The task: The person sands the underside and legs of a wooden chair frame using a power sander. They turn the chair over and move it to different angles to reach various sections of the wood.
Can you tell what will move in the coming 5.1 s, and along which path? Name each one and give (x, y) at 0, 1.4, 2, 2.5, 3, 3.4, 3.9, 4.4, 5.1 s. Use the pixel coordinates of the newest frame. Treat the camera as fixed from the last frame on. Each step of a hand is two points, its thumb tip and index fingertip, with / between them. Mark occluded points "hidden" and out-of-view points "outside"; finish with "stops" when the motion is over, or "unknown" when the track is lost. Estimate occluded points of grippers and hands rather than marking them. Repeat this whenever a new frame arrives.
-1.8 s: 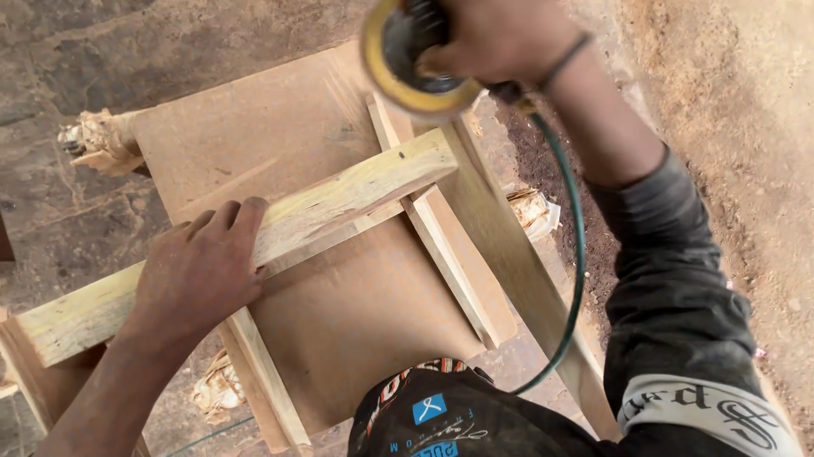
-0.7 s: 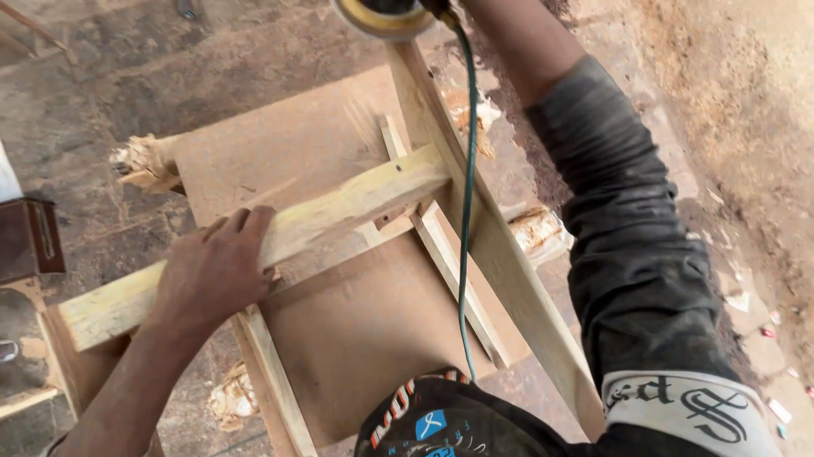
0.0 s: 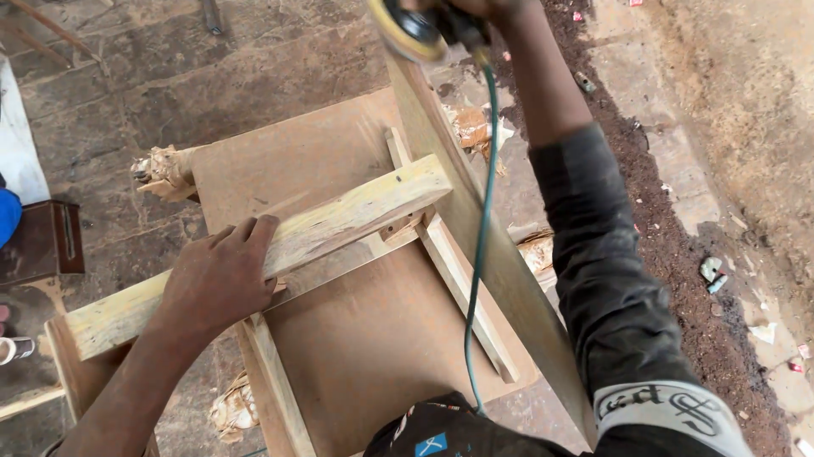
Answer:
black and yellow power sander: (420, 23) (421, 33) (442, 150) (463, 116) (397, 102) (484, 227) (492, 166) (485, 303) (517, 285)
wooden chair frame: (338, 264) (337, 268) (343, 258) (345, 247) (343, 259) (336, 246) (340, 253) (344, 259) (332, 257)
left hand: (272, 280)/(268, 223) (337, 244)/(312, 195) (337, 237)/(319, 191) (335, 234)/(318, 189) (336, 236)/(319, 186) (334, 233)/(319, 185) (337, 230)/(315, 178) (348, 235)/(314, 180) (356, 229)/(320, 180)
right hand: (427, 25)/(425, 6) (417, 23)/(418, 14) (454, 168)/(443, 122) (461, 111)/(464, 83) (385, 81)/(386, 71) (488, 256)/(486, 215) (487, 171)/(491, 134) (490, 333)/(444, 321) (525, 325)/(492, 290)

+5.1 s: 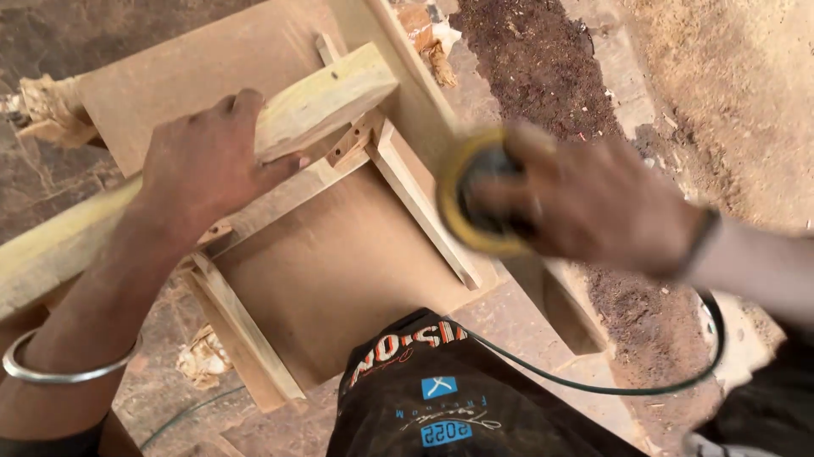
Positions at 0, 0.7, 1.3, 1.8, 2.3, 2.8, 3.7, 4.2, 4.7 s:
black and yellow power sander: (491, 190) (469, 141) (505, 136) (471, 213) (496, 87) (555, 166) (550, 208) (583, 248) (566, 281)
wooden chair frame: (282, 203) (270, 216) (275, 208) (287, 205) (286, 204) (295, 201) (291, 188) (262, 175) (259, 182)
left hand: (303, 166)/(248, 115) (300, 161)/(251, 110) (295, 141)/(236, 87) (301, 133)/(241, 71) (303, 111)/(243, 54) (292, 104)/(228, 43) (240, 99)/(190, 56) (221, 67)/(195, 47) (211, 67)/(206, 70)
right hand: (504, 231)/(466, 201) (496, 169)/(468, 127) (520, 135)/(513, 102) (477, 240)/(444, 205) (516, 97)/(515, 63) (562, 187)/(561, 134) (572, 226)/(552, 184) (587, 279)/(595, 228) (581, 313)/(565, 271)

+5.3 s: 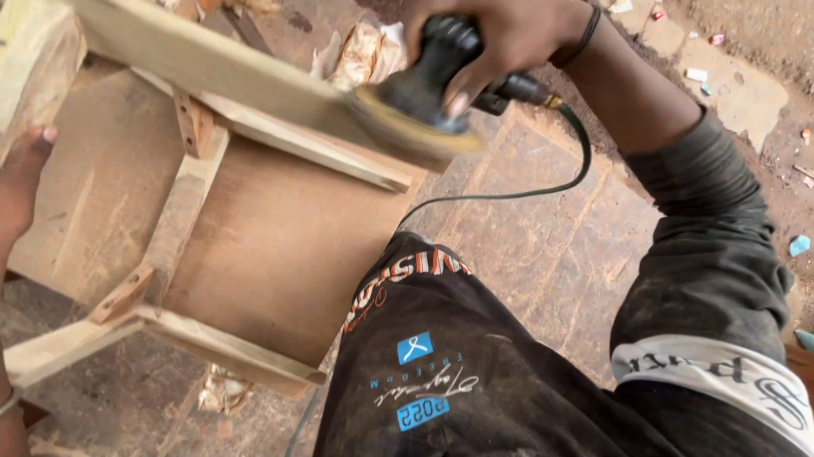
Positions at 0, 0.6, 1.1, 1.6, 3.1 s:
black and yellow power sander: (426, 96) (443, 129) (455, 139) (385, 93) (436, 56)
wooden chair frame: (181, 213) (195, 204) (176, 202) (168, 208) (200, 233)
left hand: (47, 136)/(64, 137) (83, 141)/(12, 132) (63, 132)/outside (114, 143)/(35, 94) (95, 179)/(100, 173)
right hand: (452, 118)/(414, 65) (444, 173)/(407, 165) (480, 160)/(421, 165) (422, 130)/(378, 81) (470, 61)/(422, 27)

